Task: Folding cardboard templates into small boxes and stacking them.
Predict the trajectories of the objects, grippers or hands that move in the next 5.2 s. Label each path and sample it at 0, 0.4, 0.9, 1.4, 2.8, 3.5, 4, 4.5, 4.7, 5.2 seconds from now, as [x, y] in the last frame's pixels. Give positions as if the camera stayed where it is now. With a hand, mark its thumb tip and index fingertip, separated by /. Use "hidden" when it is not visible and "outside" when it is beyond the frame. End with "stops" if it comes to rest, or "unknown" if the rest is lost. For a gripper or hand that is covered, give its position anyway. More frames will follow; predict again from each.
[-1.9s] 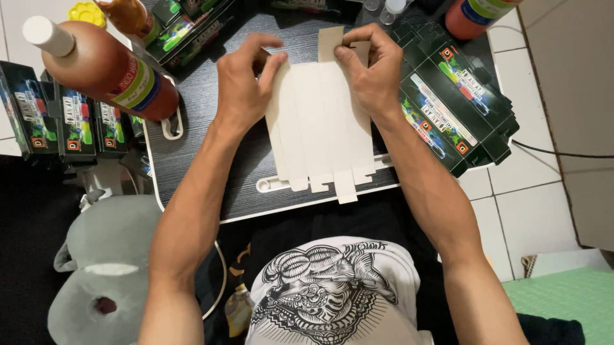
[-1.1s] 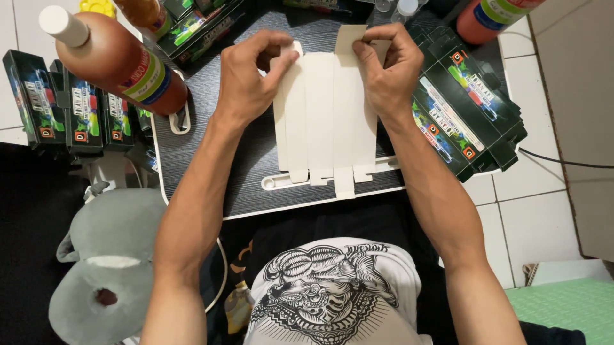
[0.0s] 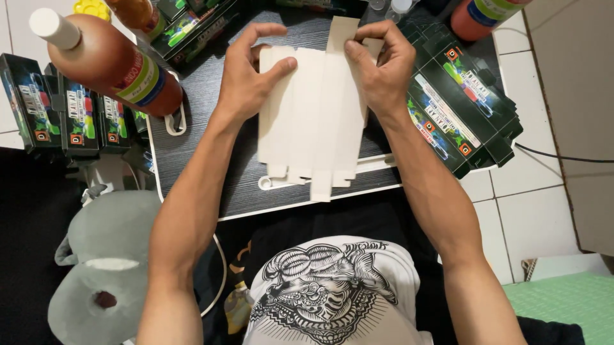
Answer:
cardboard box template, white inside and printed dark green outside: [313, 111] [301, 131] [319, 47] [319, 108] [311, 136] [311, 131] [311, 138] [314, 134] [316, 132] [320, 131]
left hand: [296, 62]/[286, 35] [302, 82]/[281, 13] [262, 39]/[254, 15] [273, 60]/[271, 75] [306, 69]/[297, 69] [303, 58]/[295, 64] [294, 67]/[298, 76] [302, 74]/[290, 30] [303, 76]/[289, 58] [320, 86]/[309, 79]
right hand: [349, 43]/[356, 38] [327, 68]/[340, 31] [381, 30]/[394, 28] [422, 7]/[347, 51] [312, 74]/[316, 71] [318, 69]/[325, 65] [316, 72]/[320, 73] [321, 64]/[326, 63] [326, 67]/[330, 64] [321, 70]/[329, 45]

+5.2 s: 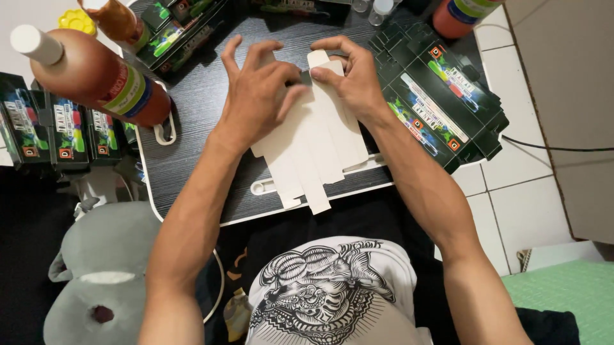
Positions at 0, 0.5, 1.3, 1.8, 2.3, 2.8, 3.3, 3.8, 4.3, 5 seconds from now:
left hand: [307, 89]/[295, 83] [292, 83]/[283, 86] [287, 72]/[281, 54] [298, 84]/[284, 85] [296, 83]/[286, 87] [283, 76]/[270, 27] [303, 110]/[287, 77] [280, 75]/[279, 69] [289, 84]/[281, 62] [270, 58]/[263, 37]
right hand: [307, 73]/[314, 49] [299, 85]/[310, 54] [305, 81]/[314, 56] [302, 83]/[313, 55] [300, 83]/[317, 65] [308, 75]/[323, 68] [315, 71]/[320, 57] [313, 74]/[316, 61] stops

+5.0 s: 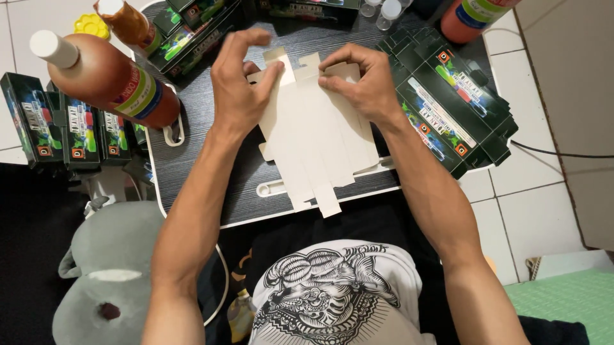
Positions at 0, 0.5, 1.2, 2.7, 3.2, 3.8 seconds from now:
cardboard box template, white inside and printed dark green outside: [319, 134] [319, 135] [321, 134] [322, 118] stops
left hand: [276, 62]/[269, 41] [288, 85]/[283, 85] [286, 88]/[280, 87] [275, 68]/[267, 38] [282, 74]/[274, 65] [282, 78]/[293, 69]
right hand: [318, 79]/[322, 69] [316, 78]/[320, 70] [317, 78]/[323, 70] [333, 63]/[340, 52] [331, 65]/[338, 56] [327, 66]/[333, 58]

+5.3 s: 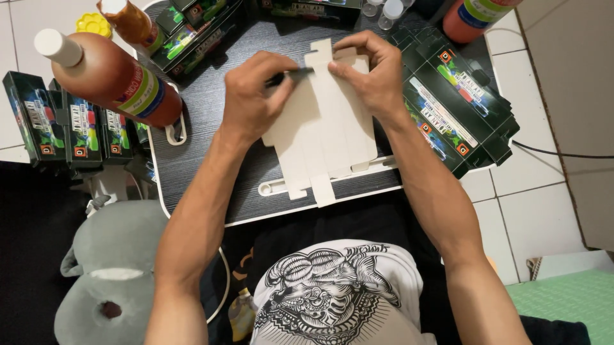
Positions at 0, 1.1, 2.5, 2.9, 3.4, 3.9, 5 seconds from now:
cardboard box template, white inside and printed dark green outside: [321, 125] [319, 128] [323, 119] [328, 119] [328, 116] [318, 109] [313, 80]
left hand: [292, 73]/[296, 66] [287, 70]/[271, 65] [315, 77]/[295, 47] [301, 68]/[297, 46] [295, 69]/[275, 39] [313, 78]/[277, 39] [310, 92]/[301, 70]
right hand: [327, 64]/[338, 49] [322, 76]/[321, 70] [319, 56]/[324, 50] [322, 58]/[324, 50] [327, 49]/[329, 45] [318, 70]/[325, 24] [344, 66]/[344, 73]

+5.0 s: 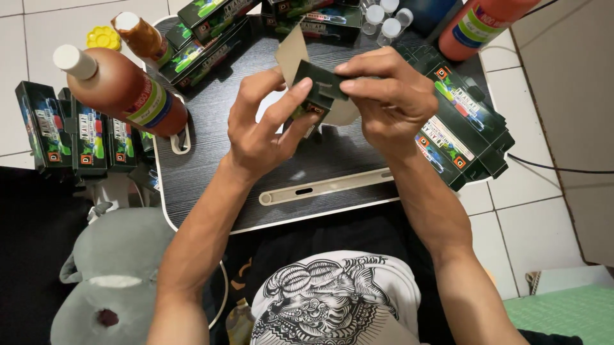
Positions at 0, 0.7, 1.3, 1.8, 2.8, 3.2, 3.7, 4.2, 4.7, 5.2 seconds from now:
cardboard box template, white inside and printed dark green outside: [315, 96] [323, 105] [322, 115] [324, 107] [329, 42] [329, 42] [333, 45] [332, 49] [374, 83] [327, 103]
left hand: [312, 106]/[303, 86] [316, 133]/[308, 116] [316, 139]/[306, 123] [327, 120]/[311, 118] [321, 106]/[308, 113] [314, 110]/[301, 112] [323, 113]/[306, 118] [321, 118]/[303, 121] [362, 184]/[352, 114] [319, 119]/[304, 73]
right hand: [344, 83]/[344, 89] [332, 107]/[335, 124] [339, 77]/[341, 72] [320, 76]/[328, 70] [319, 93]/[320, 100] [306, 97]/[315, 96] [314, 98]/[315, 102] [341, 98]/[340, 86] [365, 35]/[369, 33] [328, 80]/[335, 68]

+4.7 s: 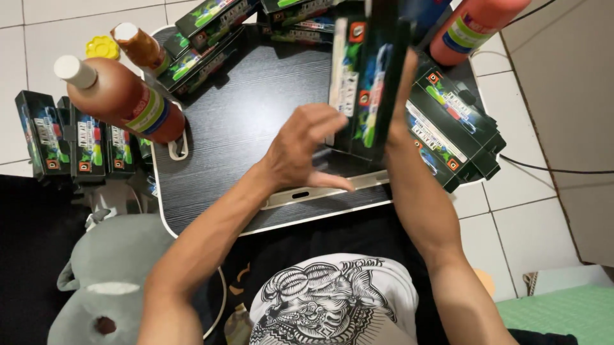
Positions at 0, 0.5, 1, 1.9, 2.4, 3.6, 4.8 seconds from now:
cardboard box template, white inside and printed dark green outside: [366, 88] [320, 108] [318, 118] [337, 128] [348, 98] [337, 67] [299, 96]
left hand: [357, 186]/[345, 118] [313, 123]/[298, 79] [302, 110]/[291, 89] [316, 118]/[315, 105] [320, 128]/[317, 119] [332, 131]/[334, 134] [252, 90]/[243, 60]
right hand: [357, 42]/[361, 40] [322, 85]/[328, 74] [327, 97]/[316, 101] [329, 101]/[329, 98] [357, 128]/[353, 133] [341, 118]/[340, 118] [359, 116]/[350, 124]

